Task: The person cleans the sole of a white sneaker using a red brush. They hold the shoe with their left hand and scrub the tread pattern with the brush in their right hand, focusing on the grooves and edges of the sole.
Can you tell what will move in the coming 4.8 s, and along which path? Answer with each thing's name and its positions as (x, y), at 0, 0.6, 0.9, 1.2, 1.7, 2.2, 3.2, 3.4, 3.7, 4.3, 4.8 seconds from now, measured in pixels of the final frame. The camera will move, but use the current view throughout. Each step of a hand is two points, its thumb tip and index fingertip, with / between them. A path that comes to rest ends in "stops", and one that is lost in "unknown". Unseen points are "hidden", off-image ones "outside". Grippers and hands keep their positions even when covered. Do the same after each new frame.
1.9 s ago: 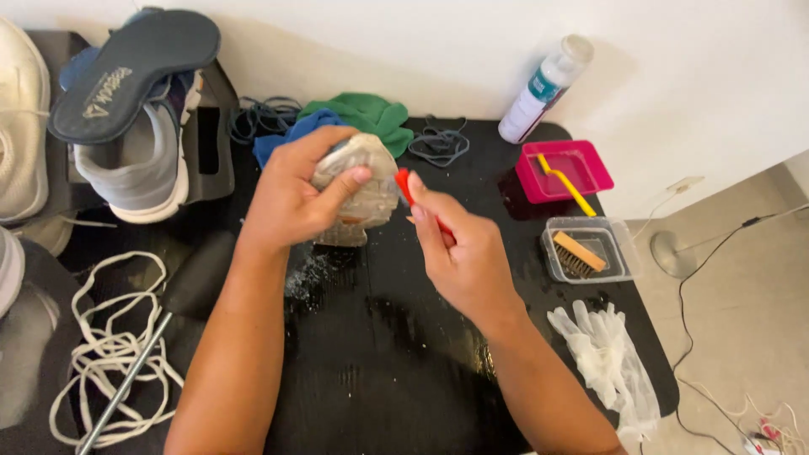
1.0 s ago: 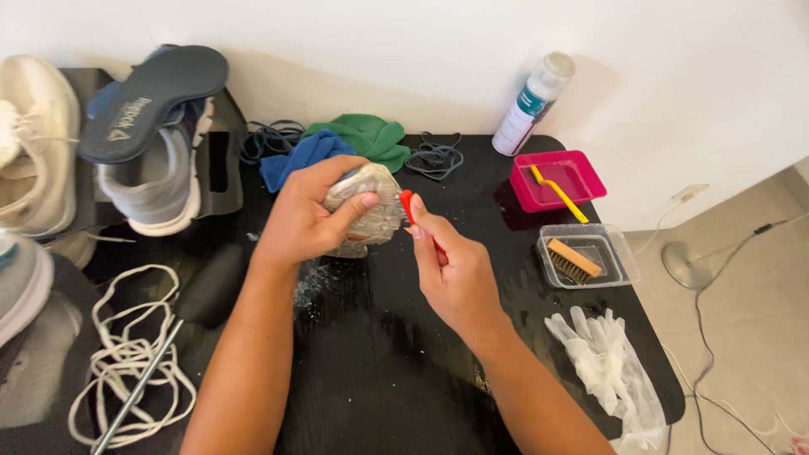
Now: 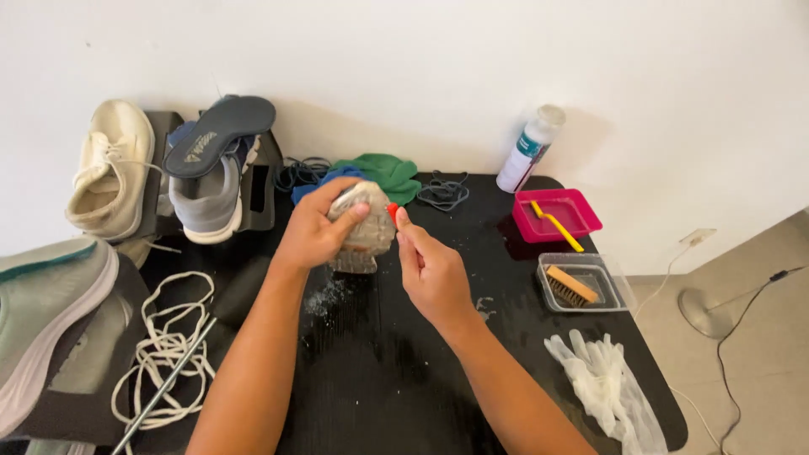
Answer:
blue and white sneaker with dirty sole: (360, 227) (359, 222) (360, 228) (340, 226) (351, 234) (340, 227) (329, 225) (327, 224) (350, 211) (349, 219) (356, 224)
red brush: (404, 226) (396, 211) (397, 208) (413, 239) (397, 235) (411, 283) (609, 289) (619, 278) (535, 254) (376, 224) (391, 241)
left hand: (370, 211)/(371, 191) (367, 197)/(366, 175) (376, 215)/(377, 192) (340, 211)/(340, 189) (359, 224)/(360, 205) (337, 217)/(336, 194) unknown
right hand: (403, 241)/(394, 221) (394, 217)/(384, 192) (388, 211)/(376, 190) (407, 239)/(394, 229) (391, 240)/(377, 235) (413, 289)/(401, 278) (608, 295)/(600, 286) (614, 281)/(609, 271) (535, 263)/(528, 243) (372, 236)/(366, 214) (391, 251)/(379, 229)

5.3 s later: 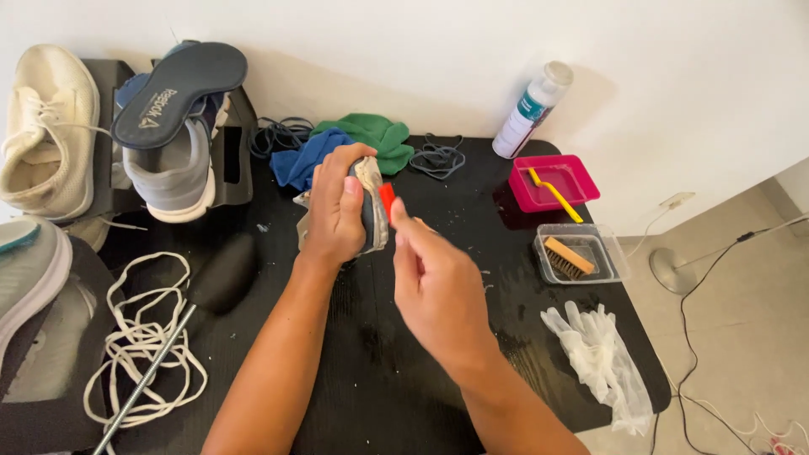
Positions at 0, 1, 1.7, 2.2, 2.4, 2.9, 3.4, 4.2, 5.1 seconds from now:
blue and white sneaker with dirty sole: (358, 210) (357, 211) (368, 219) (377, 220) (369, 215) (353, 202) (362, 210) (333, 201) (332, 198)
red brush: (398, 221) (388, 219) (407, 205) (413, 199) (411, 212) (386, 208) (393, 211) (369, 222) (355, 192)
left hand: (349, 179)/(376, 153) (344, 182)/(366, 157) (372, 199)/(386, 163) (391, 204)/(391, 169) (376, 196)/(381, 162) (341, 181)/(356, 148) (349, 193)/(366, 158) (304, 173)/(333, 145) (310, 165)/(336, 142)
right hand: (404, 233)/(387, 213) (398, 241)/(380, 208) (419, 224)/(401, 196) (429, 230)/(410, 200) (428, 241)/(408, 210) (405, 233)/(385, 203) (409, 239)/(391, 208) (382, 243)/(362, 216) (371, 220)/(354, 189)

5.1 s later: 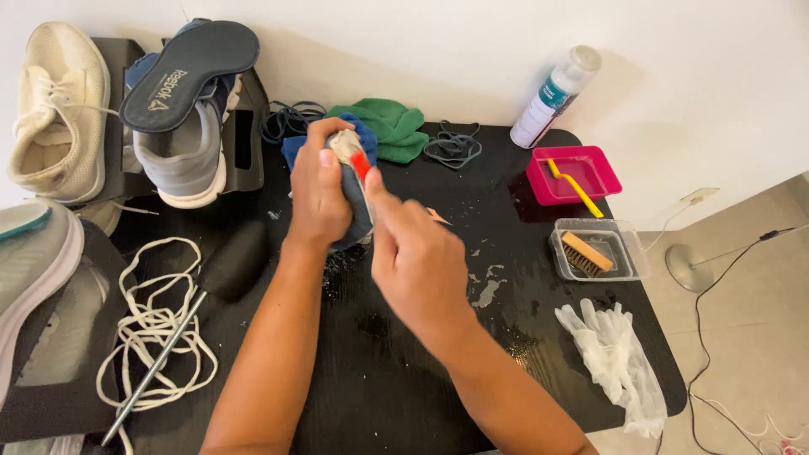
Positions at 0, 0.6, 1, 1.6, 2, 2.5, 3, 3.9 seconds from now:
blue and white sneaker with dirty sole: (346, 190) (342, 190) (370, 196) (344, 184) (335, 189) (347, 190) (351, 185) (362, 193)
red brush: (370, 185) (377, 210) (412, 224) (380, 251) (405, 238) (375, 193) (384, 188) (392, 180)
left hand: (324, 155)/(351, 130) (318, 156)/(341, 131) (354, 167)/(369, 142) (366, 194)/(344, 130) (341, 198)/(343, 130) (346, 206)/(358, 135) (360, 199)/(362, 131) (368, 206)/(368, 138)
right hand: (387, 214)/(370, 181) (391, 231)/(376, 201) (414, 237)/(406, 215) (393, 273)/(384, 236) (418, 257)/(409, 265) (394, 209)/(386, 240) (400, 203)/(394, 237) (407, 195)/(401, 232)

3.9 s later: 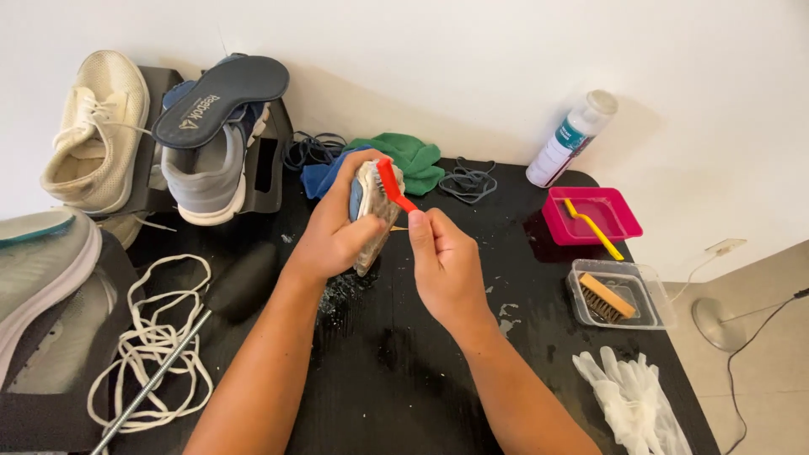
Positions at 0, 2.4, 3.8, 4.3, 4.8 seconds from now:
blue and white sneaker with dirty sole: (373, 212) (343, 239) (388, 223) (403, 226) (406, 213)
red brush: (403, 201) (671, 303) (431, 218) (453, 228) (456, 220)
left hand: (378, 226)/(382, 158) (355, 281)/(353, 229) (372, 219)/(401, 171) (408, 210)/(424, 175) (435, 237)/(419, 170)
right hand: (418, 217)/(410, 255) (683, 310)/(668, 303) (433, 221)/(420, 196) (442, 234)/(435, 220) (451, 227)/(441, 212)

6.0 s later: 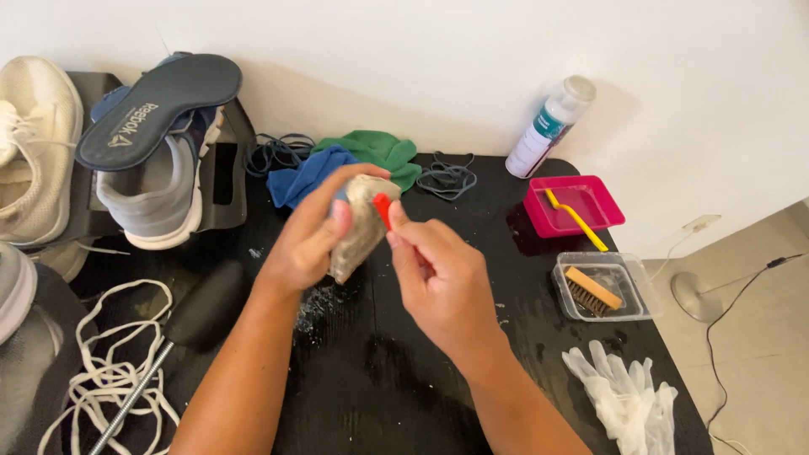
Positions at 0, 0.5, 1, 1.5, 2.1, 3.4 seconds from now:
blue and white sneaker with dirty sole: (359, 225) (366, 231) (374, 235) (376, 245) (374, 303) (375, 255)
red brush: (398, 229) (414, 222) (418, 223) (417, 223) (409, 311) (403, 272)
left hand: (344, 202)/(389, 169) (362, 210)/(400, 176) (374, 214)/(404, 181) (367, 215)/(402, 187) (359, 278)/(396, 236) (356, 182)/(406, 195)
right hand: (392, 236)/(385, 237) (405, 221)/(395, 212) (405, 225)/(395, 222) (406, 232)/(400, 224) (400, 314)/(391, 302) (393, 278)/(386, 250)

